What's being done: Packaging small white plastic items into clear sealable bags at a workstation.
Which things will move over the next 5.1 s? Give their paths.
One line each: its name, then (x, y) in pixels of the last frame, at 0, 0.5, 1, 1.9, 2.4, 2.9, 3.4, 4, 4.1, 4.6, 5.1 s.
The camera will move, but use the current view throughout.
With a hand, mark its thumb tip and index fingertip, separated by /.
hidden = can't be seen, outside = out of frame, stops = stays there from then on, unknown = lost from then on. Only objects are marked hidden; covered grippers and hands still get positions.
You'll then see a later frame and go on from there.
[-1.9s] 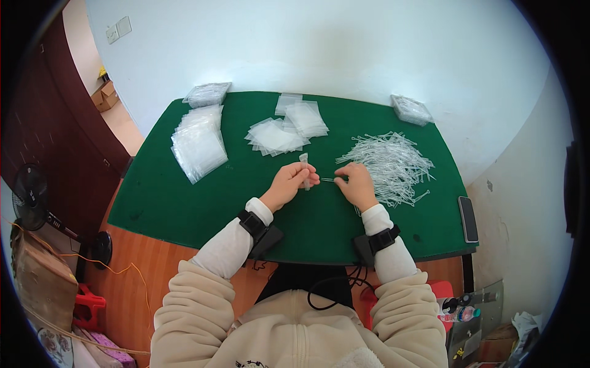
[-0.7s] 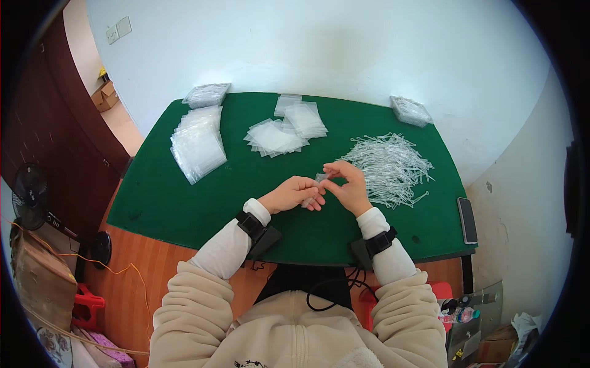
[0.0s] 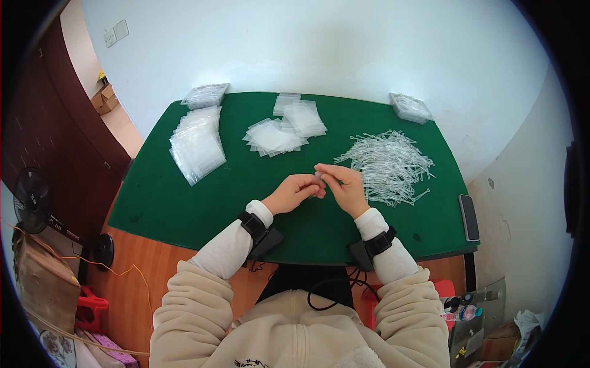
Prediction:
bundle of white plastic ties: (316, 182) (316, 183) (304, 171) (304, 172) (311, 183) (315, 186) (317, 180) stops
left hand: (317, 188)/(324, 189) (317, 189)/(321, 189) (307, 171)/(313, 173) (307, 172)/(313, 173) (315, 183)/(321, 184) (318, 189)/(326, 190) (318, 188)/(321, 189) stops
right hand: (326, 175)/(321, 164) (322, 179)/(316, 164) (355, 175)/(357, 171) (340, 168)/(337, 167) (328, 173)/(326, 167) (324, 176)/(324, 170) (319, 184)/(320, 180) stops

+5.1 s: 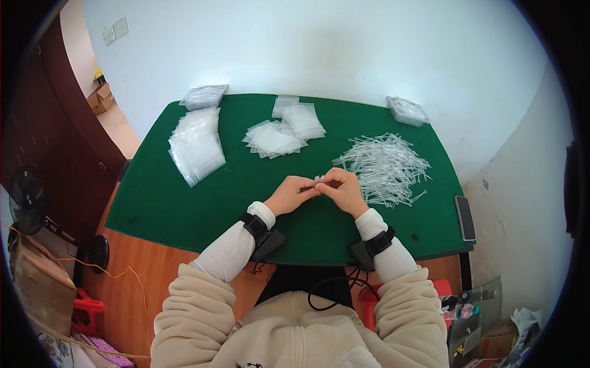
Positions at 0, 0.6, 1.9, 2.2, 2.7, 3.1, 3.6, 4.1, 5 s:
bundle of white plastic ties: (318, 182) (319, 183) (314, 180) (313, 181) (313, 183) (312, 180) (296, 168) (301, 177) (313, 183)
single white plastic tie: hidden hidden hidden hidden hidden hidden (334, 165) (311, 185) hidden
left hand: (319, 192)/(322, 191) (321, 189)/(325, 190) (314, 178)/(322, 184) (314, 178)/(321, 185) (317, 188)/(320, 190) (314, 188)/(316, 188) (301, 166)/(304, 165) (302, 173)/(306, 178) (316, 188)/(321, 189)
right hand: (320, 187)/(322, 184) (322, 182)/(324, 182) (321, 173)/(319, 175) (321, 173)/(319, 176) (316, 181)/(316, 181) (347, 170)/(352, 169) (347, 173)/(349, 172) (320, 181)/(319, 179) (320, 177)/(322, 172)

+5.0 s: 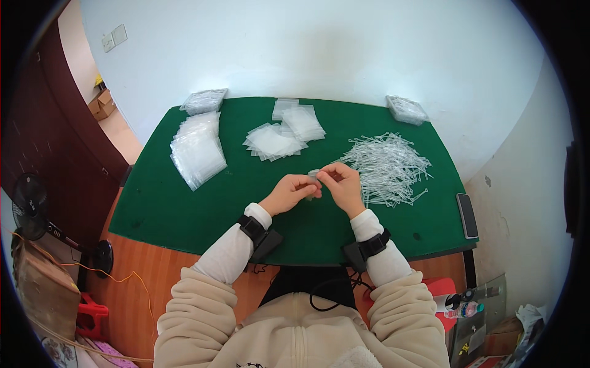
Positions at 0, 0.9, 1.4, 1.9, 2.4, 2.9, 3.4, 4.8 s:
bundle of white plastic ties: (313, 183) (312, 180) (314, 179) (300, 171) (247, 151) (276, 159) (277, 162) (299, 186)
clear zip bag: hidden hidden hidden hidden hidden (315, 182) (311, 180) (302, 218)
left hand: (315, 189)/(321, 190) (312, 188)/(314, 184) (315, 187)/(317, 183) (305, 175)/(307, 174) (247, 145)/(250, 143) (273, 149)/(278, 150) (275, 154)/(279, 153) (301, 181)/(306, 185)
right hand: (319, 178)/(321, 173) (312, 184)/(315, 182) (314, 184)/(317, 182) (299, 169)/(298, 166) (277, 154)/(278, 150) (343, 188)/(339, 185) (298, 190)/(299, 158) (308, 162)/(304, 165)

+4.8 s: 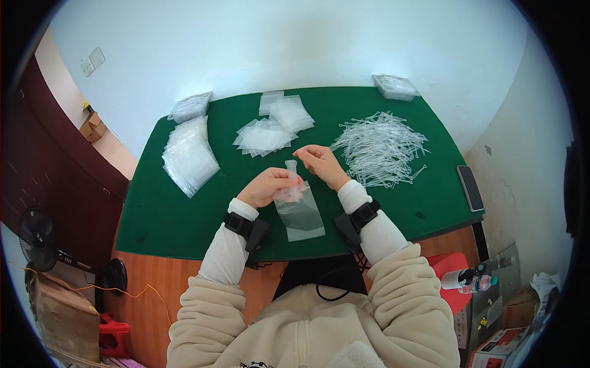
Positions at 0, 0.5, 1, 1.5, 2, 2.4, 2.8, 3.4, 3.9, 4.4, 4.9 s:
bundle of white plastic ties: (292, 179) (296, 190) (300, 190) (300, 194) (283, 169) (287, 177) (291, 170) (298, 172) (299, 167) (298, 181) (294, 187)
clear zip bag: (300, 212) (299, 214) (302, 208) (297, 191) (283, 169) (287, 173) (291, 168) (298, 169) (299, 167) (299, 175) (294, 180)
left hand: (294, 175)/(300, 178) (301, 189)/(303, 192) (290, 194)/(288, 191) (290, 175)/(287, 172) (266, 153)/(264, 151) (276, 159)/(277, 162) (272, 153)/(274, 159) (282, 156)/(286, 163) (283, 161)/(289, 151) (283, 168)/(280, 158) (287, 168)/(284, 164)
right hand: (299, 154)/(296, 157) (292, 168)/(294, 171) (296, 169)/(297, 171) (307, 144)/(300, 160) (296, 161)/(296, 167) (298, 160)/(299, 166) (312, 153)/(314, 160) (326, 151)/(329, 152) (309, 174)/(311, 168) (307, 185)/(309, 185) (308, 189)/(313, 190)

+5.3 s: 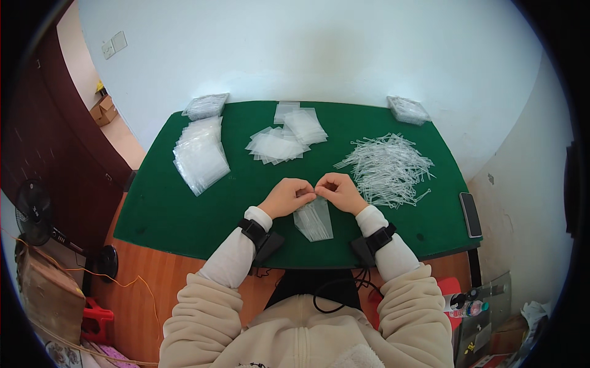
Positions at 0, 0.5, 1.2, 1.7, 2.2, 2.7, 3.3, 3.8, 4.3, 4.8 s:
bundle of white plastic ties: (313, 220) (319, 199) (319, 199) (312, 217) (312, 215) (311, 210) (313, 210) (314, 207) stops
clear zip bag: (313, 216) (319, 193) (317, 193) (311, 213) (310, 211) (311, 207) (312, 209) (313, 203) stops
left hand: (313, 197)/(311, 195) (304, 182)/(304, 181) (303, 199)/(302, 193) (309, 189)/(307, 186) (306, 189)/(305, 187) (304, 187)/(304, 183) (308, 188)/(309, 184) (298, 183)/(297, 181) (307, 190)/(305, 188) (303, 188)/(301, 186)
right hand: (318, 191)/(319, 190) (329, 174)/(330, 174) (332, 169)/(332, 171) (318, 186)/(319, 185) (321, 184)/(323, 184) (317, 187)/(318, 183) (319, 183)/(321, 182) (325, 182)/(327, 181) (317, 191)/(318, 189) (324, 185)/(327, 185)

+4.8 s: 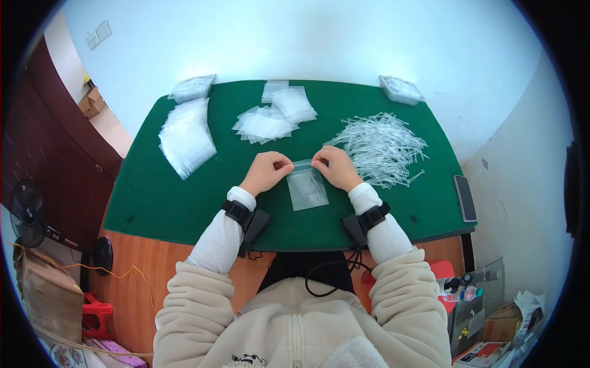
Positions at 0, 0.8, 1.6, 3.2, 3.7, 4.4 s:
bundle of white plastic ties: (309, 188) (312, 180) (307, 189) (303, 147) (307, 148) (296, 151)
clear zip bag: (306, 185) (310, 175) (305, 186) (302, 145) (301, 144) (294, 149)
left hand: (292, 167)/(290, 166) (287, 159)/(284, 157) (291, 166)/(289, 166) (277, 145)/(280, 147) (271, 146)/(271, 135) (277, 146)/(276, 146)
right hand: (314, 164)/(317, 164) (323, 156)/(325, 156) (315, 162)/(316, 161) (323, 146)/(323, 149) (321, 151)/(321, 153) (318, 154)/(316, 144)

